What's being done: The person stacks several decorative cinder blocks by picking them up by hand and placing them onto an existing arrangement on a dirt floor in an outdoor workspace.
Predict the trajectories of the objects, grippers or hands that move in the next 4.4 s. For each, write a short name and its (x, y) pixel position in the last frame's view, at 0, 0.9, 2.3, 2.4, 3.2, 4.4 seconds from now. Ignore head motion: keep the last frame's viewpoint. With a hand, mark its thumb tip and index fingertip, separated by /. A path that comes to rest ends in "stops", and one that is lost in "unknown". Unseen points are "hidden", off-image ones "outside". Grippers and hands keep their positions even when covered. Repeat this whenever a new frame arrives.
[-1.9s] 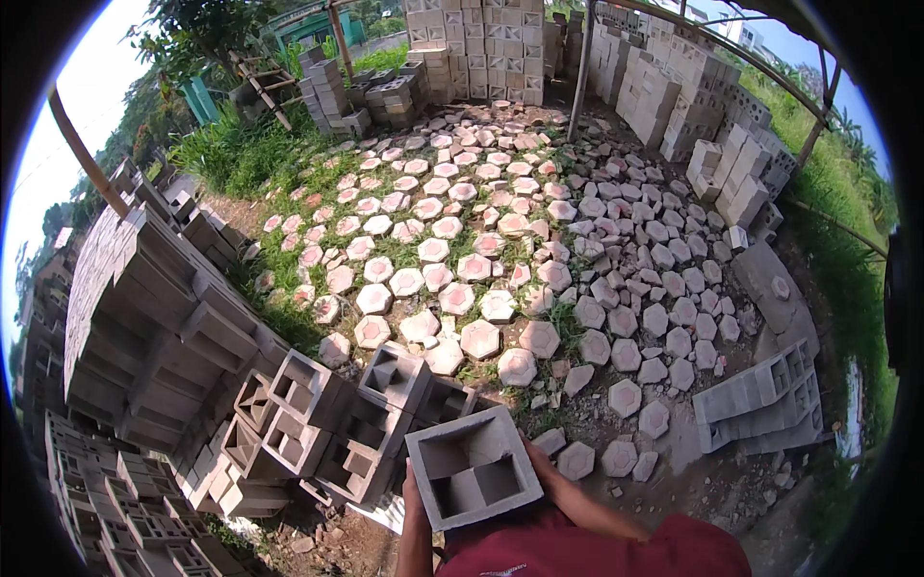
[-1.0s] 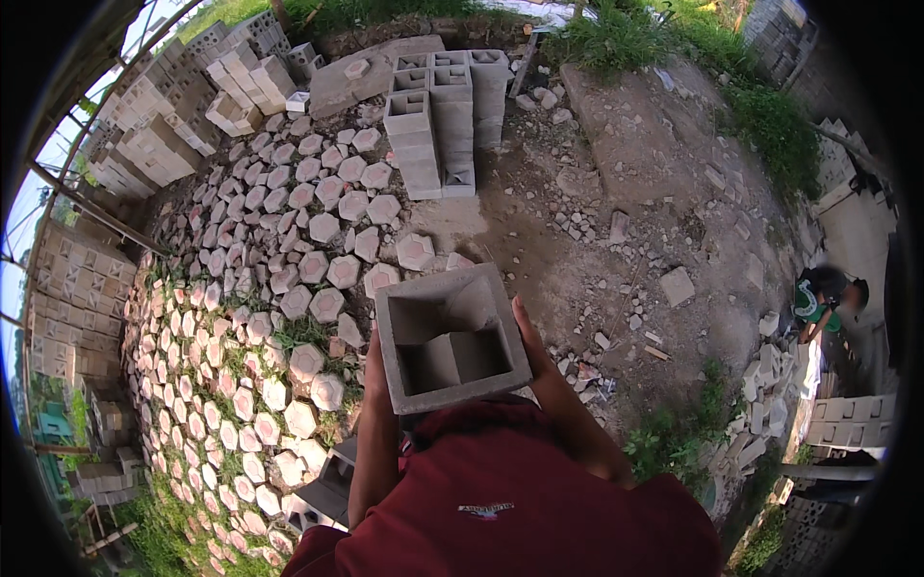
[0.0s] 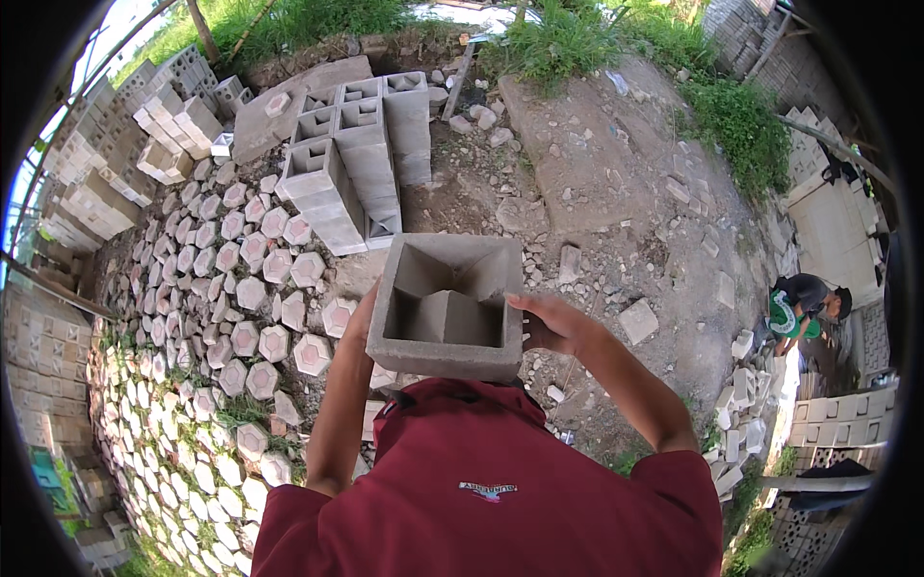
gray square decorative cinder block: (449, 303) (452, 169) (392, 217) (392, 218) (397, 222) (355, 171)
left hand: (388, 273)/(413, 275) (404, 159)/(423, 165) (378, 254)/(384, 246) (378, 251)/(384, 244) (372, 252)/(379, 245) (339, 208)/(349, 199)
right hand: (513, 293)/(497, 305) (493, 171)/(489, 179) (410, 222)/(412, 222) (410, 220)/(412, 221) (403, 223)/(404, 225) (386, 158)/(383, 165)

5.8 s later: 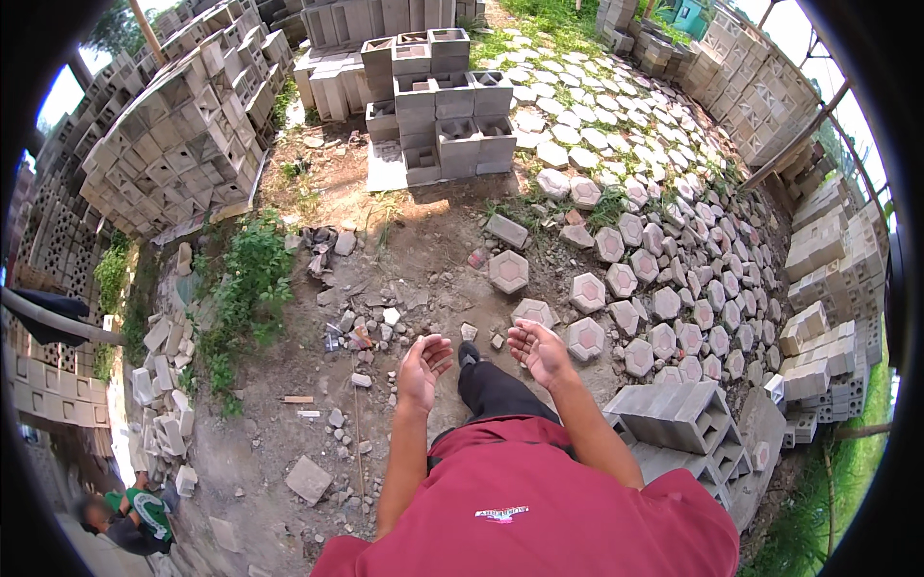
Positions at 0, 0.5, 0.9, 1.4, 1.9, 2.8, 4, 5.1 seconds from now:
gray square decorative cinder block: (495, 136) (495, 136) (495, 136) (495, 136) (495, 136) (491, 141) (527, 91) (526, 41)
left hand: (418, 340)/(437, 338) (377, 209)/(391, 211) (418, 153)/(432, 157) (450, 74)/(460, 80) (465, 73)/(474, 80) (473, 151)/(484, 163) (497, 98)/(505, 104) (514, 32)/(520, 42)
right hand: (529, 324)/(518, 323) (478, 195)/(469, 195) (492, 158)/(485, 159) (510, 81)/(504, 85) (534, 69)/(529, 73) (507, 146)/(510, 142) (551, 94)/(553, 96) (549, 39)/(545, 56)

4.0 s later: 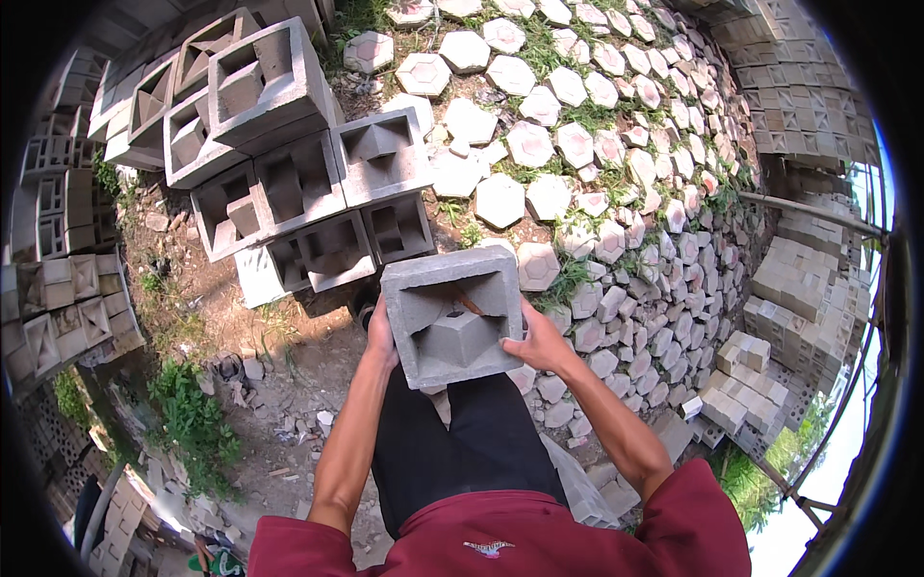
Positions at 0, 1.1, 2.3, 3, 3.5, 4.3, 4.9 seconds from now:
gray square decorative cinder block: (453, 316) (448, 503) outside outside outside outside (503, 540)
left hand: (387, 293)/(407, 285) (412, 423)/(435, 408) outside outside outside outside/(501, 573) (513, 520)/(498, 521)
right hand: (504, 341)/(513, 293) (497, 551)/(487, 500) outside outside outside outside (489, 550)/(488, 547)

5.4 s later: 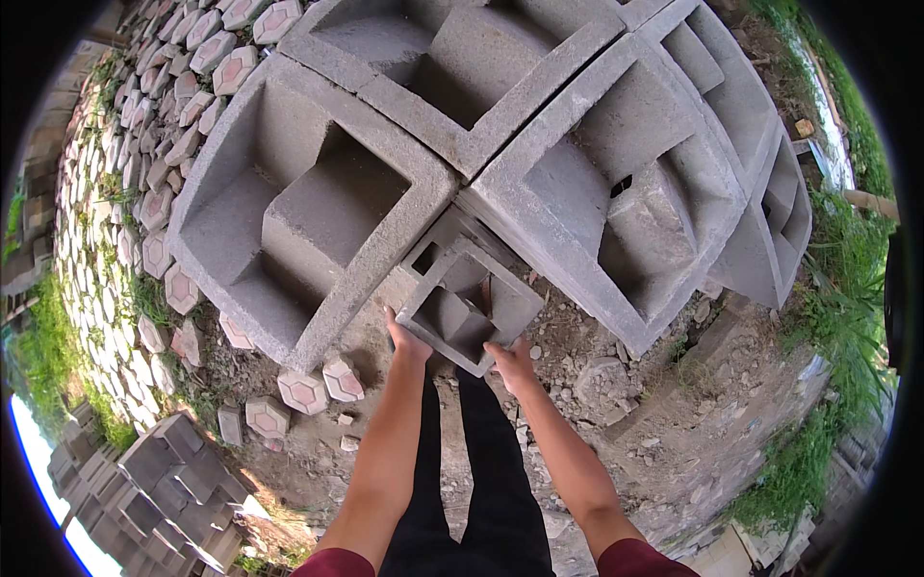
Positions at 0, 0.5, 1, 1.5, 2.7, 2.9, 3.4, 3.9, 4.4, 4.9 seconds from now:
gray square decorative cinder block: (469, 306) (464, 283) (471, 291) (467, 282) (456, 256) stops
left hand: (386, 302)/(422, 292) (397, 282)/(418, 267) (392, 278)/(408, 263) (397, 280)/(412, 264) (343, 449)/(373, 431) (328, 513)/(352, 490) outside/(350, 576) outside outside outside
right hand: (486, 343)/(496, 330) (479, 320)/(491, 308) (471, 311)/(484, 298) (527, 299)/(506, 299) (493, 445)/(479, 429) (468, 513)/(458, 494) (366, 563)/(372, 545) outside outside outside/(199, 576)

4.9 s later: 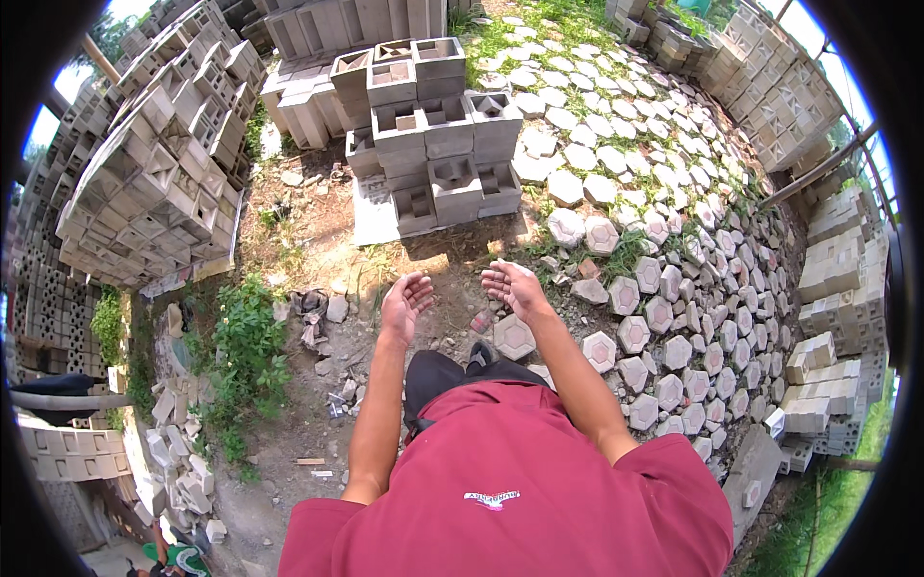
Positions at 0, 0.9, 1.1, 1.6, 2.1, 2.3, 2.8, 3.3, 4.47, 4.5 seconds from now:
gray square decorative cinder block: (455, 182) (455, 182) (455, 182) (455, 182) (451, 187) (446, 187) (462, 126) (454, 93) (392, 376) (388, 389)
left hand: (404, 278)/(420, 275) (389, 174)/(399, 181) (396, 178)/(406, 187) (401, 196)/(415, 198) (422, 197)/(434, 201) (417, 192)/(428, 196) (416, 147)/(431, 154) (422, 96)/(432, 106) (470, 333)/(458, 354) (469, 345)/(456, 366)
right hand: (503, 263)/(491, 267) (478, 182)/(480, 190) (473, 178)/(475, 190) (487, 167)/(480, 177) (482, 178)/(473, 187) (477, 185)/(470, 193) (511, 130)/(501, 139) (509, 121)/(505, 127) (345, 391)/(392, 424) (342, 402)/(388, 435)

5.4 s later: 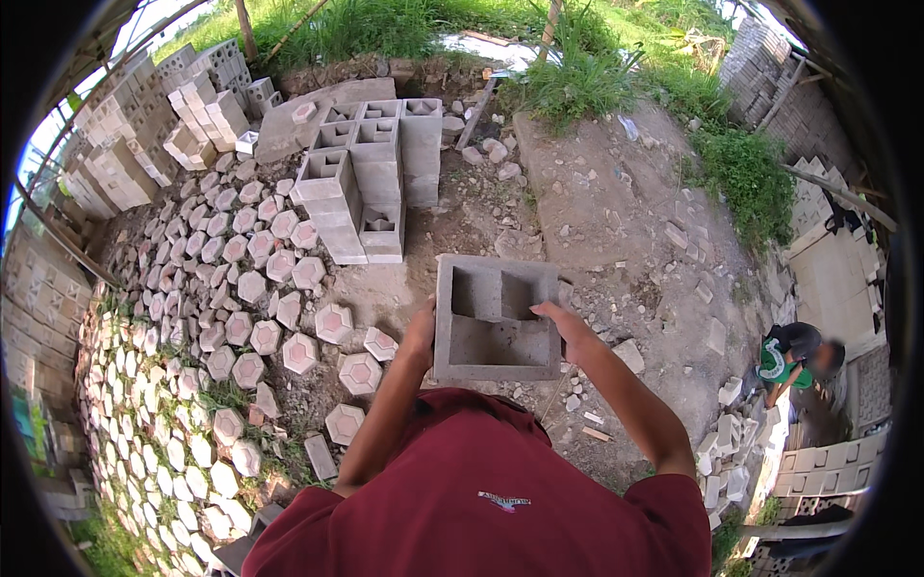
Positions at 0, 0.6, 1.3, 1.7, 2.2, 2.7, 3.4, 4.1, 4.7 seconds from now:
gray square decorative cinder block: (497, 317) (490, 230) (464, 173) (424, 171) (402, 202) (387, 225) stops
left hand: (440, 297)/(459, 299) (436, 227)/(451, 229) (421, 166)/(422, 174) (383, 163)/(387, 171) (366, 225)/(382, 222) (360, 244)/(369, 237) (360, 247)/(366, 241) (360, 249)/(366, 245) (374, 247)/(382, 241)
right hand: (536, 307)/(532, 307) (513, 219)/(509, 227) (484, 166)/(479, 170) (449, 166)/(449, 168) (421, 194)/(422, 194) (400, 217)/(407, 216) (400, 226)/(404, 222) (403, 211)/(395, 219) (411, 200)/(405, 212)

